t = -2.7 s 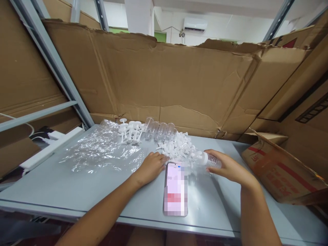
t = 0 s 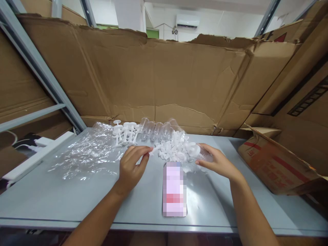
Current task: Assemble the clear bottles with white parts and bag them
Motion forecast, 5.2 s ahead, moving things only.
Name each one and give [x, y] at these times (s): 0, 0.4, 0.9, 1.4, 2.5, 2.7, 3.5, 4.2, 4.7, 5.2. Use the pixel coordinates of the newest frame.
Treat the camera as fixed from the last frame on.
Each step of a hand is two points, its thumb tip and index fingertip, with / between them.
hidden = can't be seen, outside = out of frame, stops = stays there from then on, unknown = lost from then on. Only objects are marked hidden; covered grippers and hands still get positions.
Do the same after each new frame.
clear plastic bag with assembled bottle and white parts: [194, 151] [191, 157] [199, 141] [190, 147] [180, 144] [178, 146] [174, 157] stops
small white nozzle tip: hidden hidden [162, 153] [150, 144] [165, 152] [163, 152] [164, 155] [162, 159] hidden hidden
left hand: [146, 154]/[152, 150] [150, 150]/[155, 144] [160, 159]/[165, 154] [150, 147]/[152, 140] [163, 153]/[163, 153] [162, 153]/[162, 156] [161, 155]/[163, 154] [161, 154]/[159, 159] [165, 159]/[166, 157] [163, 157]/[165, 151]
right hand: [197, 161]/[193, 147] [193, 167]/[189, 151] [203, 152]/[203, 140] [197, 158]/[195, 144] [186, 157]/[186, 145] [182, 160]/[182, 147] [178, 166]/[177, 154] [177, 166]/[177, 154] [178, 163]/[178, 153] [180, 164]/[182, 152]

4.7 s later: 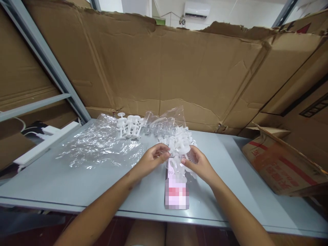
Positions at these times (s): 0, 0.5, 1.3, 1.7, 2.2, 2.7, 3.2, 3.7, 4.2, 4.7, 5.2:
clear plastic bag with assembled bottle and white parts: [178, 152] [180, 151] [183, 172] [180, 184] [176, 184] [176, 180] [176, 182] [175, 180] [174, 178] [174, 177] [175, 176]
left hand: [169, 153]/[170, 152] [168, 151]/[170, 146] [178, 161]/[179, 149] [174, 154]/[178, 150] [167, 148]/[174, 151] [163, 148]/[166, 147] [160, 149]/[165, 152] [159, 148]/[162, 152] [169, 152]/[173, 152] [166, 150]/[172, 152] [165, 150]/[171, 151]
right hand: [182, 159]/[182, 149] [184, 160]/[186, 148] [190, 150]/[185, 144] [186, 154]/[184, 151] [187, 151]/[184, 151] [191, 150]/[189, 146] [195, 152]/[193, 150] [197, 151]/[192, 153] [191, 153]/[190, 151] [190, 154]/[190, 159] [190, 156]/[189, 159]

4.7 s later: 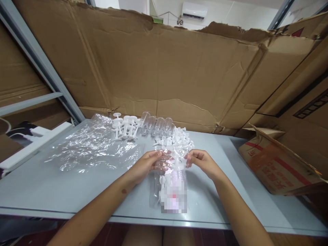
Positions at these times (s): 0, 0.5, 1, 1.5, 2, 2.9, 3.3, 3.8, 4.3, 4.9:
clear plastic bag with assembled bottle and white parts: [171, 180] [174, 178] [176, 177] [176, 178] [175, 175] [175, 169] [175, 161] [217, 137] [228, 146] [234, 148]
left hand: [163, 152]/[169, 153] [162, 151]/[168, 152] [171, 160]/[171, 151] [173, 160]/[170, 153] [170, 157]/[169, 151] [166, 154]/[170, 147] [159, 147]/[162, 140] [150, 142]/[152, 138] [139, 131]/[140, 128] [144, 126]/[141, 126]
right hand: [188, 156]/[188, 161] [188, 158]/[187, 161] [185, 156]/[190, 160] [180, 160]/[179, 158] [184, 155]/[178, 155] [188, 150]/[179, 150] [179, 167]/[176, 154] [220, 141]/[221, 141] [233, 147]/[237, 148] [220, 141]/[220, 139]

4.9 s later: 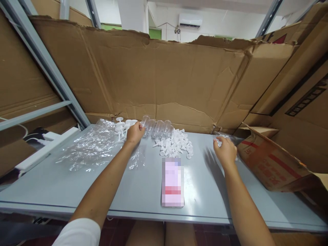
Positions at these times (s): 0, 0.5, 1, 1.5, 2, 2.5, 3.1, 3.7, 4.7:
clear ribbed bottle: [144, 124] [150, 124] [178, 146] [185, 144] [185, 145] [186, 146] [186, 147] [183, 150] [182, 151]
white nozzle cap: hidden hidden hidden hidden [159, 152] [164, 148] [163, 146] [165, 150] [166, 153]
left hand: [144, 128]/[142, 129] [145, 129]/[141, 133] [169, 149]/[165, 153] [162, 152]/[164, 152] [161, 154]/[163, 152] [164, 149]/[166, 147] [165, 149]/[165, 144] [167, 152]/[167, 148] [166, 156]/[168, 153]
right hand: [216, 140]/[216, 138] [195, 145]/[195, 139] [186, 152]/[182, 145] [192, 143]/[192, 148] [192, 144]/[195, 149] [193, 145]/[194, 137] [188, 151]/[190, 145] [187, 158]/[188, 147] [187, 155]/[187, 150]

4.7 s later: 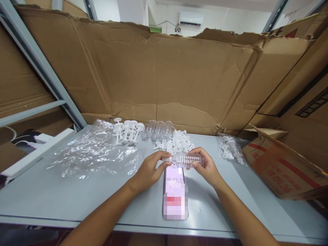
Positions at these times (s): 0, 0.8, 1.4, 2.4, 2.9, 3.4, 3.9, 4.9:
left hand: [168, 162]/[170, 158] [168, 159]/[170, 164] [172, 163]/[166, 161] [171, 166]/[167, 162] [171, 168]/[171, 158] [171, 164]/[172, 160] [172, 161]/[172, 167] [172, 165]/[173, 159]
right hand: [191, 162]/[191, 155] [190, 164]/[190, 155] [192, 169]/[192, 159] [191, 166]/[191, 156] [190, 163]/[189, 156] stops

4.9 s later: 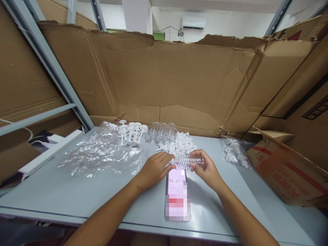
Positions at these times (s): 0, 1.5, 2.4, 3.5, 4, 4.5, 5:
clear ribbed bottle: [189, 163] [188, 162] [187, 157] [192, 154] [193, 153] [189, 158] [187, 163]
white plunger: hidden hidden hidden [137, 137] [136, 121] [151, 148] [164, 151]
white nozzle cap: [172, 161] [172, 163] [178, 170] [186, 167] [187, 166] [188, 175] [189, 184]
left hand: [174, 166]/[175, 160] [175, 166]/[174, 165] [178, 171]/[174, 171] [139, 144]/[139, 142] [127, 133]/[127, 130] [148, 138]/[144, 132] [167, 153]/[167, 146]
right hand: [191, 162]/[192, 156] [192, 160]/[192, 156] [185, 168]/[182, 160] [189, 159]/[187, 150] [190, 159]/[189, 149] [190, 168]/[185, 155] [193, 177]/[179, 162]

